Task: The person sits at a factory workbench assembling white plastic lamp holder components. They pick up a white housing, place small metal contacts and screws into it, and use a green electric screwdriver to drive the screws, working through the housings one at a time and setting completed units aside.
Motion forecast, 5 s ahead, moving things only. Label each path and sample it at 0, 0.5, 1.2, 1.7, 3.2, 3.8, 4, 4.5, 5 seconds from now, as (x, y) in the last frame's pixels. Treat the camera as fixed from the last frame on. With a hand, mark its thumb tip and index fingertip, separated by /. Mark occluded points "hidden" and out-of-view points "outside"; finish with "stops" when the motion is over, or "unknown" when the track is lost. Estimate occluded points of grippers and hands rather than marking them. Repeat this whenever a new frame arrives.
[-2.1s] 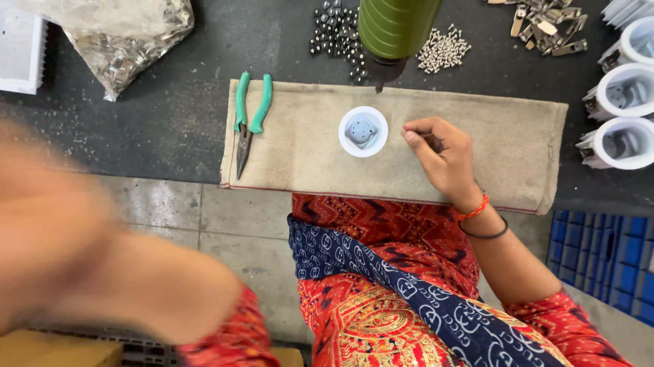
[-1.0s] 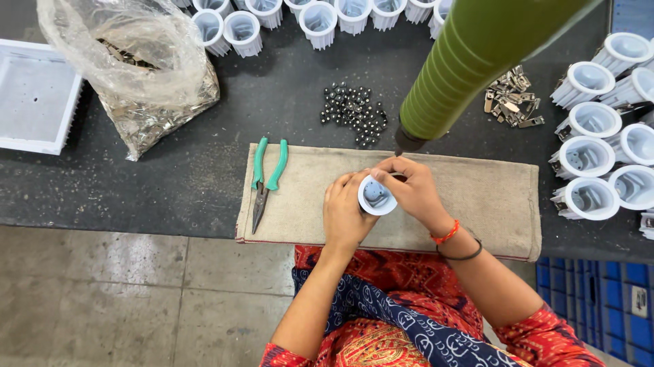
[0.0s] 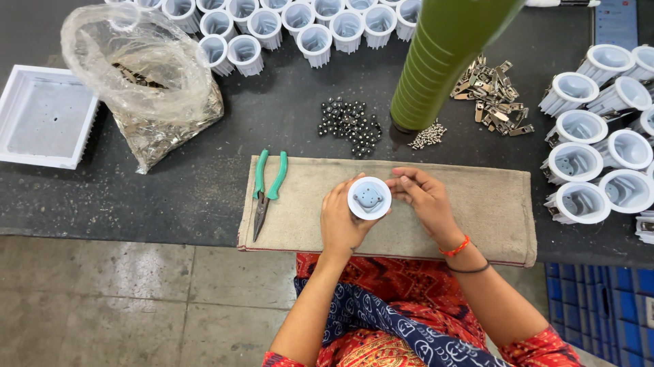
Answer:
white plastic lamp holder housing: (369, 199) (373, 195) (359, 189) (363, 192) (372, 194) (381, 191) stops
metal contact clip: hidden hidden hidden hidden (467, 122) (425, 198) (426, 196) (422, 195) (397, 190)
left hand: (387, 213)/(362, 177) (384, 207)/(356, 173) (353, 192)/(352, 194) (363, 197)/(349, 175) (390, 204)/(362, 169) (396, 201)/(369, 166) stops
right hand: (405, 178)/(394, 170) outside/(582, 349) (481, 265)/(475, 231) (377, 214)/(384, 189) (453, 122)/(461, 109) (440, 199)/(438, 199) (438, 197)/(445, 191) (425, 205)/(426, 196) (399, 202)/(402, 188)

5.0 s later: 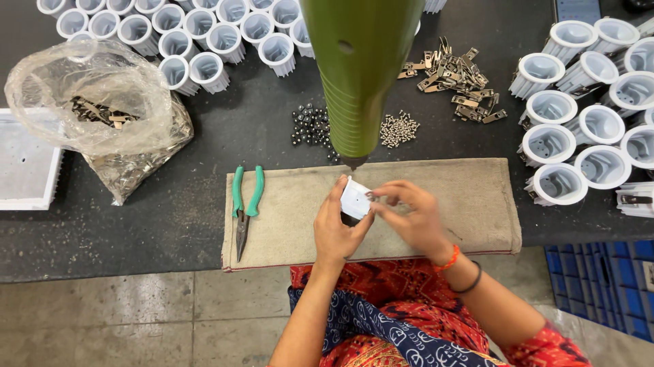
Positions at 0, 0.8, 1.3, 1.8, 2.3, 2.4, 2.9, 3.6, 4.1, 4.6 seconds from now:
metal contact clip: (372, 195) (363, 200) (359, 199) (361, 199) (363, 198) stops
left hand: (372, 211)/(343, 176) (369, 211)/(348, 174) (367, 206)/(354, 176) stops
right hand: (375, 208)/(376, 192) (361, 207)/(363, 195) (390, 165)/(385, 163) (406, 112)/(407, 107) (409, 117)/(411, 111) (408, 117)/(410, 110) (407, 111)/(408, 106) (406, 122)/(405, 115) (409, 124)/(407, 117) (409, 122)/(409, 120)

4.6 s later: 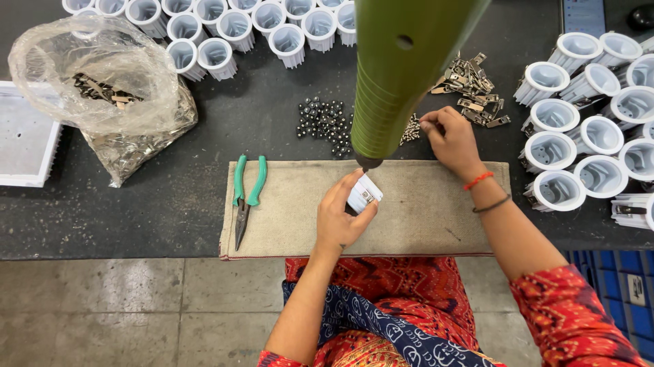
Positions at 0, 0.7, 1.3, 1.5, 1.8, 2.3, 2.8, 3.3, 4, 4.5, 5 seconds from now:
green electric screwdriver: (403, 71) (403, 71) (403, 71) (403, 71) (403, 71) (403, 71) (403, 71) (471, 83) (489, 133) stops
small silver screw: (420, 121) (391, 161) (367, 192) stops
right hand: (415, 120)/(414, 117) (377, 199)/(370, 192) (369, 192)/(371, 188) (370, 190)/(370, 186) (370, 192)/(370, 188) (371, 195)/(370, 190) (441, 115)/(428, 116) (392, 130)/(407, 101) (411, 165)/(424, 144) stops

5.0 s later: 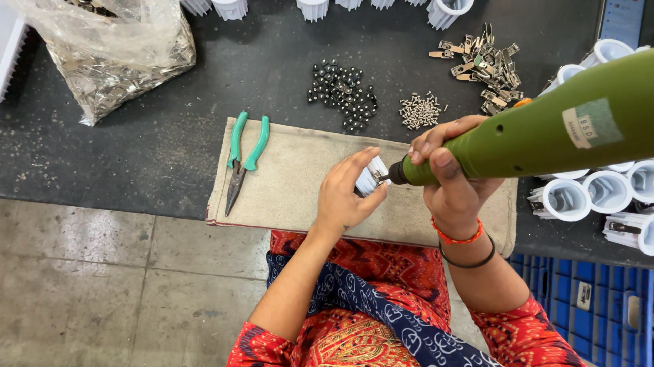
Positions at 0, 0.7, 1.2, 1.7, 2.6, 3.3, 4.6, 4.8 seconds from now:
green electric screwdriver: (533, 135) (536, 138) (536, 131) (564, 64) (444, 26) stops
right hand: (441, 154)/(456, 133) (444, 155)/(459, 136) (442, 151)/(460, 131) (414, 153)/(432, 131) (387, 186)/(382, 176) (383, 181)/(386, 173) (383, 183)/(383, 177) (381, 178)/(383, 171)

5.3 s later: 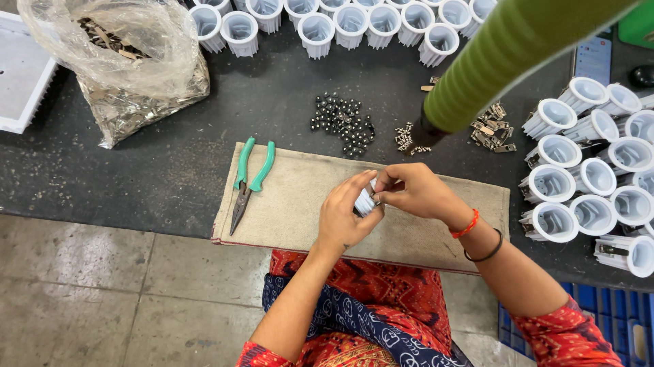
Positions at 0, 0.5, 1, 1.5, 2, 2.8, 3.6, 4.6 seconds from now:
white plastic lamp holder housing: (367, 199) (366, 200) (366, 198) (368, 198) (372, 198) (370, 195) (370, 195) (368, 180)
green electric screwdriver: (506, 59) (506, 59) (506, 59) (506, 59) (488, 66) (532, 153) (526, 161) (498, 175)
metal contact clip: (374, 196) (372, 193) (372, 192) (373, 195) (376, 198) (376, 196) (376, 195) (371, 179)
small silver screw: (375, 198) (375, 197) (374, 197) (374, 196) (378, 201) (378, 196) (377, 194) (373, 179)
left hand: (376, 206)/(373, 172) (376, 207)/(373, 172) (378, 205)/(371, 171) (377, 206)/(374, 171) (381, 206)/(375, 173) (382, 205)/(374, 170) (383, 204)/(375, 169) (380, 187)/(372, 154)
right hand: (378, 196)/(380, 191) (379, 201)/(377, 194) (383, 205)/(378, 199) (386, 205)/(378, 197) (556, 81)/(544, 38) (435, 175)/(452, 153) (428, 177)/(445, 154) (414, 162)/(435, 142)

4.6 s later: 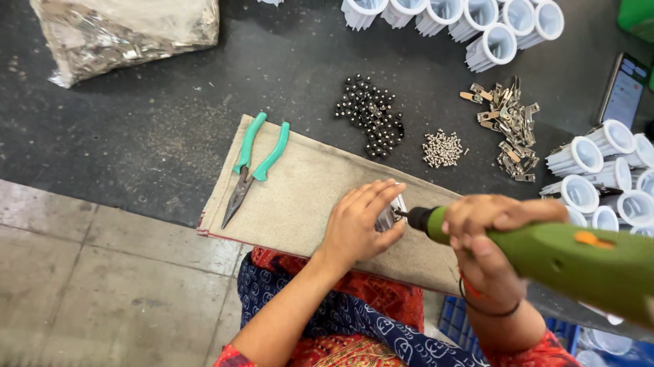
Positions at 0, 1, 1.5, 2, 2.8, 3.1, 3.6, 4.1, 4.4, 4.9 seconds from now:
white plastic lamp holder housing: (389, 212) (390, 246) (392, 253) (404, 242) (394, 233) (388, 225) stops
green electric screwdriver: (557, 260) outside outside outside outside (638, 184) (557, 210) (550, 211) (548, 182) (623, 154)
metal contact clip: (393, 212) (396, 248) (393, 257) hidden hidden hidden hidden hidden hidden hidden
small silver screw: (395, 212) (397, 250) (396, 259) hidden hidden hidden hidden hidden hidden hidden
left hand: (401, 223)/(401, 185) (398, 260)/(385, 222) (405, 271)/(394, 235) (395, 269)/(399, 229) (399, 242)/(398, 203) (397, 238)/(389, 190) stops
right hand: (479, 235)/(510, 218) (404, 262)/(419, 249) (398, 267)/(412, 256) (386, 263)/(411, 227) (610, 235)/outside (507, 220)/(530, 206) (466, 218)/(481, 204) (450, 214)/(470, 196) (449, 206)/(464, 191) (450, 224)/(460, 207)

